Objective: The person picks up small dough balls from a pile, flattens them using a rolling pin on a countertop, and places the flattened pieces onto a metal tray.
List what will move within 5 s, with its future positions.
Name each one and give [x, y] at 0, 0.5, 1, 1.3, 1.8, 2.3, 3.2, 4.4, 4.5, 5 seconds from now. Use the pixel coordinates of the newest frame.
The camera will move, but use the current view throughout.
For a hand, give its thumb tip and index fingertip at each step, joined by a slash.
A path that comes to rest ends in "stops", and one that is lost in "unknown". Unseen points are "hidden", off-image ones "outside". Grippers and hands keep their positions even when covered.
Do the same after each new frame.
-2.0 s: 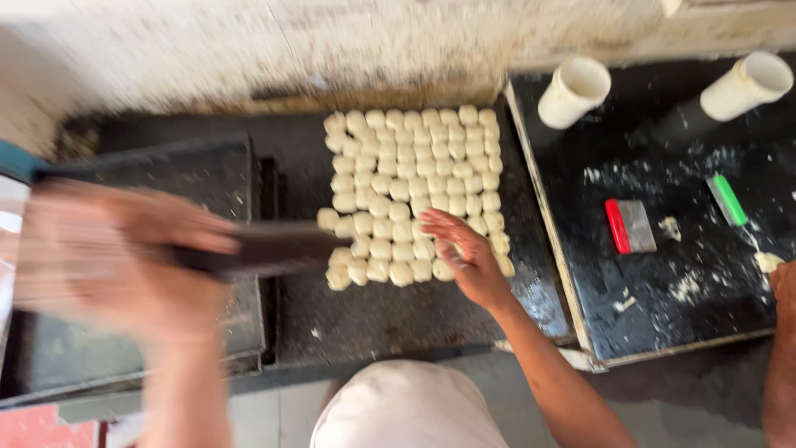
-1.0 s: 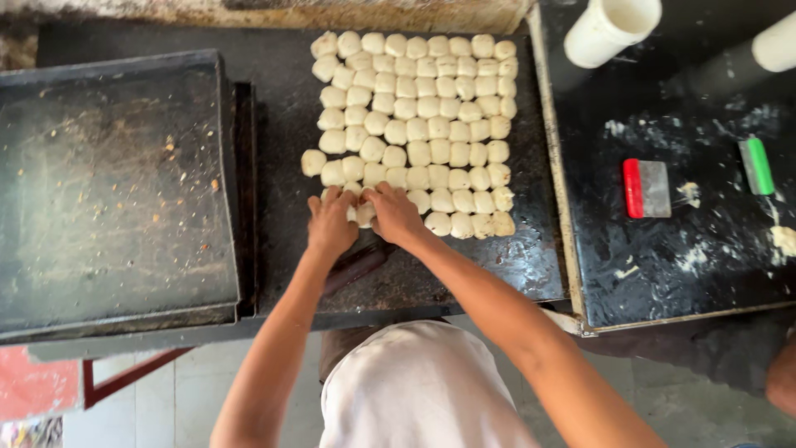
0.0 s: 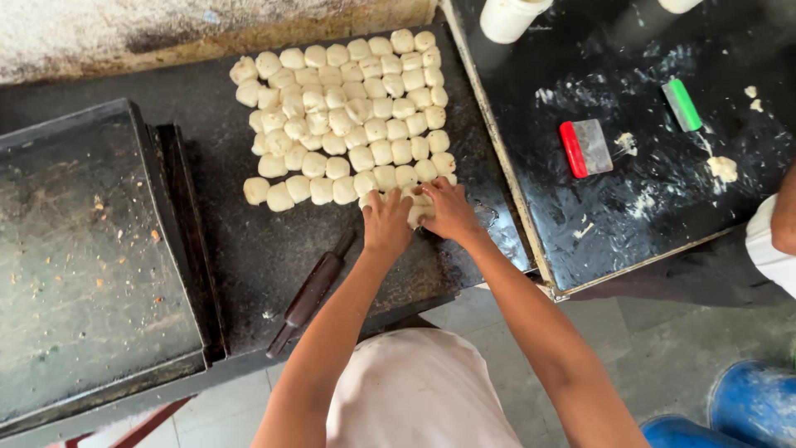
dark wooden rolling pin: [313, 290] [313, 290] [302, 287] [271, 277] [268, 276] [275, 279] [281, 287] [322, 260] [332, 285] [271, 299]
bunch of dough balls: [417, 204] [394, 109] [377, 103] stops
small dough ball: [366, 183] [366, 183] [358, 192] [351, 270] [342, 273] [346, 269] [339, 264] [340, 276] [340, 276] [338, 289]
left hand: [403, 225]/[407, 200] [374, 155]/[373, 109] [304, 305]/[277, 285] [278, 294]/[249, 281] [277, 301]/[250, 278] [278, 304]/[252, 279] [286, 319]/[256, 300] [321, 267]/[292, 256] [336, 295]/[307, 273] [279, 313]/[248, 313]
right hand: [423, 221]/[417, 190] [401, 150]/[397, 111] [368, 198]/[357, 188] [355, 288]/[349, 263] [339, 295]/[338, 260] [342, 292]/[339, 256] [348, 278]/[321, 255] [343, 218]/[344, 215] [358, 243]/[354, 237] [329, 287]/[326, 266]

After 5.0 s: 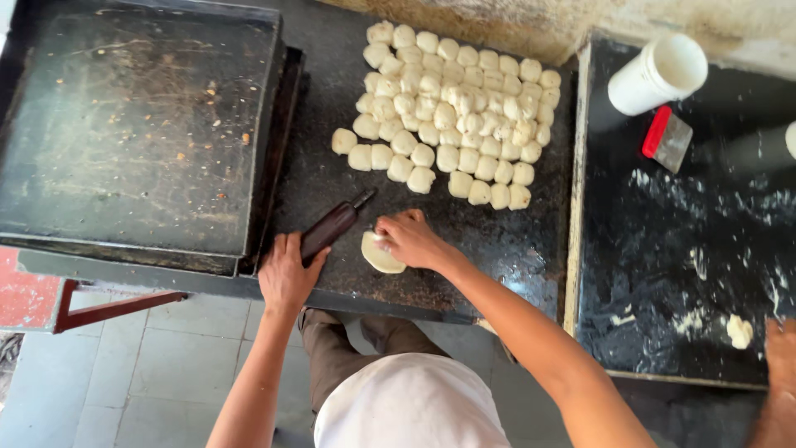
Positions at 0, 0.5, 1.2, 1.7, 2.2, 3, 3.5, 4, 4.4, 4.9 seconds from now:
dark wooden rolling pin: [327, 230] [315, 227] [326, 224] [327, 223] [328, 225] [321, 230] [324, 226] [327, 234] [372, 247] [364, 255]
small dough ball: [383, 250] [333, 247] [161, 206] [190, 208] [189, 217] [212, 211] stops
small dough ball: [420, 180] [420, 180] [420, 180] [420, 180] [420, 180] [429, 165] [402, 200] [393, 245] [382, 231] [382, 231]
left hand: [326, 247]/[299, 234] [313, 248]/[289, 230] [312, 252]/[293, 227] [311, 253]/[295, 228] [311, 256]/[298, 230] [319, 249]/[292, 233] [323, 247]/[295, 234] [328, 253]/[299, 233] [367, 261]/[345, 234] [351, 263]/[337, 233]
right hand: [376, 245]/[380, 225] [317, 258]/[322, 250] [177, 179]/[178, 174] [218, 192]/[183, 185] [192, 196]/[145, 184] [429, 180]/[429, 159] [408, 213]/[396, 197] [360, 293]/[377, 235] [409, 208]/[407, 200] [408, 219]/[413, 202]

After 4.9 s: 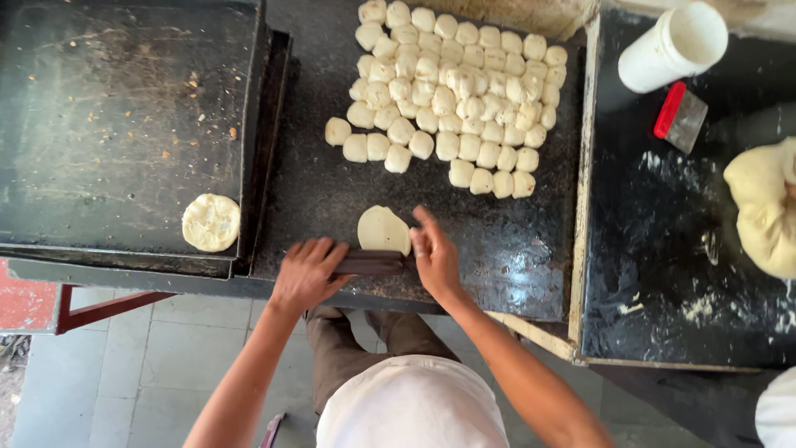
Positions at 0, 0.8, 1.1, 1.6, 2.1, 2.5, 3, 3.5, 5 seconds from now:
dark wooden rolling pin: [367, 263] [317, 224] [332, 222] [325, 234] [318, 226] [317, 221] [330, 235] [375, 211] [337, 218]
small dough ball: [383, 233] [111, 204] [125, 208] [147, 199] stops
small dough ball: [356, 148] [356, 148] [356, 148] [361, 132] [397, 201] [387, 204] [387, 239] [80, 189] [80, 189]
left hand: [353, 271]/[339, 241] [307, 257]/[286, 238] [310, 261]/[299, 238] [312, 255]/[291, 233] [316, 254]/[289, 236] [316, 254]/[288, 238] [337, 253]/[303, 235] [374, 220]/[344, 196] [319, 247]/[313, 222]
right hand: [410, 224]/[415, 207] [124, 224]/[123, 219] [127, 208]/[119, 209] [362, 137]/[354, 124] [406, 220]/[396, 198] [398, 225]/[388, 200] [358, 287]/[375, 229] [406, 173]/[407, 174] [70, 218]/[64, 201]

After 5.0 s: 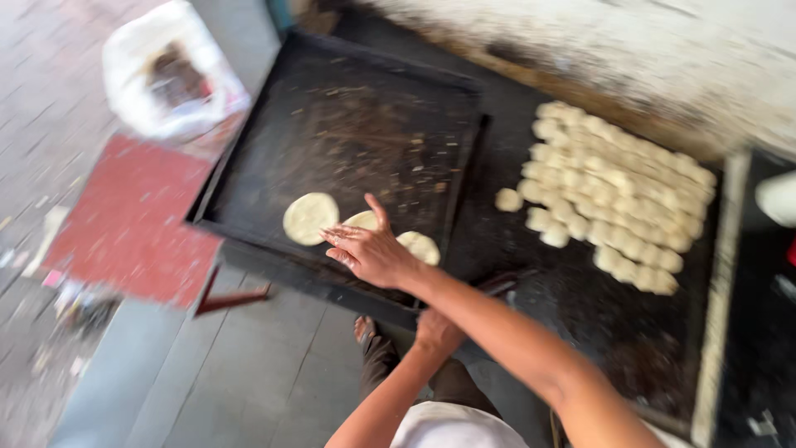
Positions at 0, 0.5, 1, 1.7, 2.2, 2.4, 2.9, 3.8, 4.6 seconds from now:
dark wooden rolling pin: [488, 289] [491, 291] [491, 289] [522, 293] [536, 319] [502, 314] [464, 285] [487, 293] [488, 293]
small dough ball: [507, 199] [530, 200] [556, 275] [534, 315] [541, 311] [541, 311] [404, 256] [252, 195] [252, 195]
small dough ball: [555, 234] [555, 234] [555, 234] [555, 234] [555, 234] [555, 234] [555, 234] [555, 237] [548, 309]
left hand: [464, 310]/[462, 286] [479, 313]/[466, 290] [485, 311]/[467, 291] [518, 311]/[495, 291] [539, 329]/[525, 294] [496, 327]/[488, 303] [460, 305]/[446, 285] [476, 308]/[460, 284] [486, 313]/[466, 294]
right hand: [336, 244]/[329, 228] [538, 220]/[535, 202] [563, 297]/[561, 276] [560, 302]/[561, 293] [570, 296]/[567, 288] [552, 308]/[564, 292] [415, 234]/[409, 242] [555, 239]/[565, 223] [564, 321]/[565, 291]

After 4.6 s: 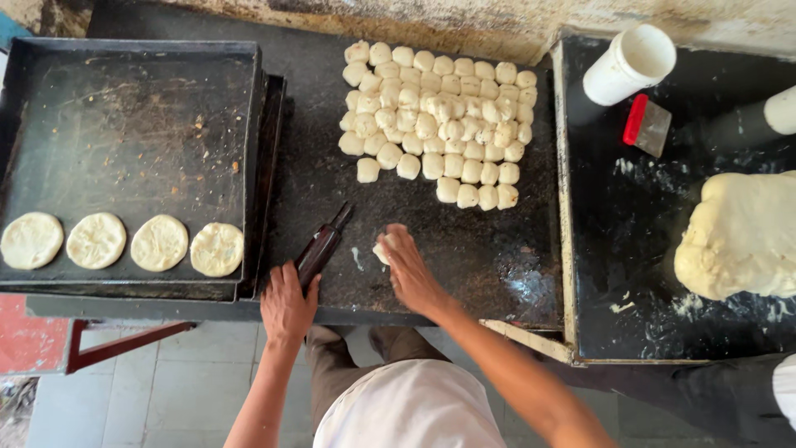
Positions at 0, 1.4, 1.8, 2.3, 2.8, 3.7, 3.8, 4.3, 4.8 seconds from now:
dark wooden rolling pin: [316, 255] [369, 246] [306, 251] [298, 254] [307, 248] [316, 254] [315, 246] [372, 243] [340, 247]
small dough ball: [383, 251] [372, 243] [362, 254] [195, 173] [211, 172] stops
small dough ball: [368, 169] [368, 169] [368, 169] [368, 169] [365, 159] [375, 251] [375, 236] stops
left hand: [318, 276]/[292, 263] [362, 256]/[339, 233] [311, 266]/[283, 262] [302, 271]/[278, 253] [299, 275]/[279, 254] [311, 277]/[286, 258] [319, 274]/[290, 256] [362, 252]/[341, 229] [340, 263]/[318, 244]
right hand: [394, 258]/[382, 229] [398, 213]/[396, 205] [351, 250]/[351, 237] [202, 177]/[197, 174] [337, 165]/[332, 152] [369, 275]/[366, 228] [362, 294]/[370, 231] [396, 199]/[396, 197] [392, 223]/[401, 207]

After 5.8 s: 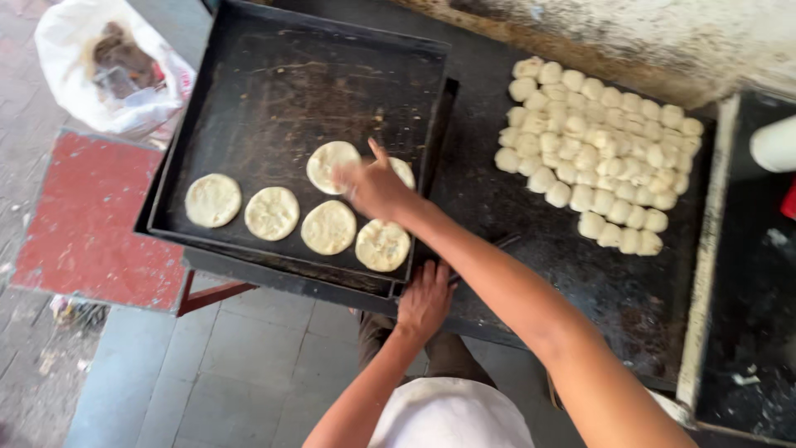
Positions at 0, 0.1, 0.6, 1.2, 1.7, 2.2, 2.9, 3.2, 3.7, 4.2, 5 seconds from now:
dark wooden rolling pin: [458, 271] [476, 271] [476, 264] [476, 265] [490, 254] [521, 265] [504, 261] [497, 259] [486, 256] [476, 263] [477, 261]
small dough ball: [591, 225] [591, 225] [592, 223] [510, 262] [529, 276] [524, 284] [477, 284] [277, 147] [287, 157] stops
small dough ball: [609, 235] [609, 235] [609, 235] [609, 235] [609, 235] [609, 235] [609, 235] [609, 235] [609, 235] [616, 238] [505, 261]
left hand: [451, 295]/[442, 271] [450, 297]/[444, 274] [472, 284]/[450, 265] [471, 285]/[450, 266] [493, 276]/[466, 263] [521, 273]/[491, 245] [456, 280]/[438, 257] [455, 284]/[440, 260] [451, 296]/[451, 266] [466, 285]/[450, 260] [473, 285]/[454, 264]
right hand: [343, 186]/[340, 185] [369, 211]/[367, 197] [602, 244]/[604, 226] [525, 273]/[517, 253] [514, 292]/[510, 280] [551, 234]/[548, 232] [467, 266]/[464, 267] [298, 170]/[297, 168] [313, 165]/[305, 144] [619, 244]/[627, 225] [543, 274]/[528, 253]

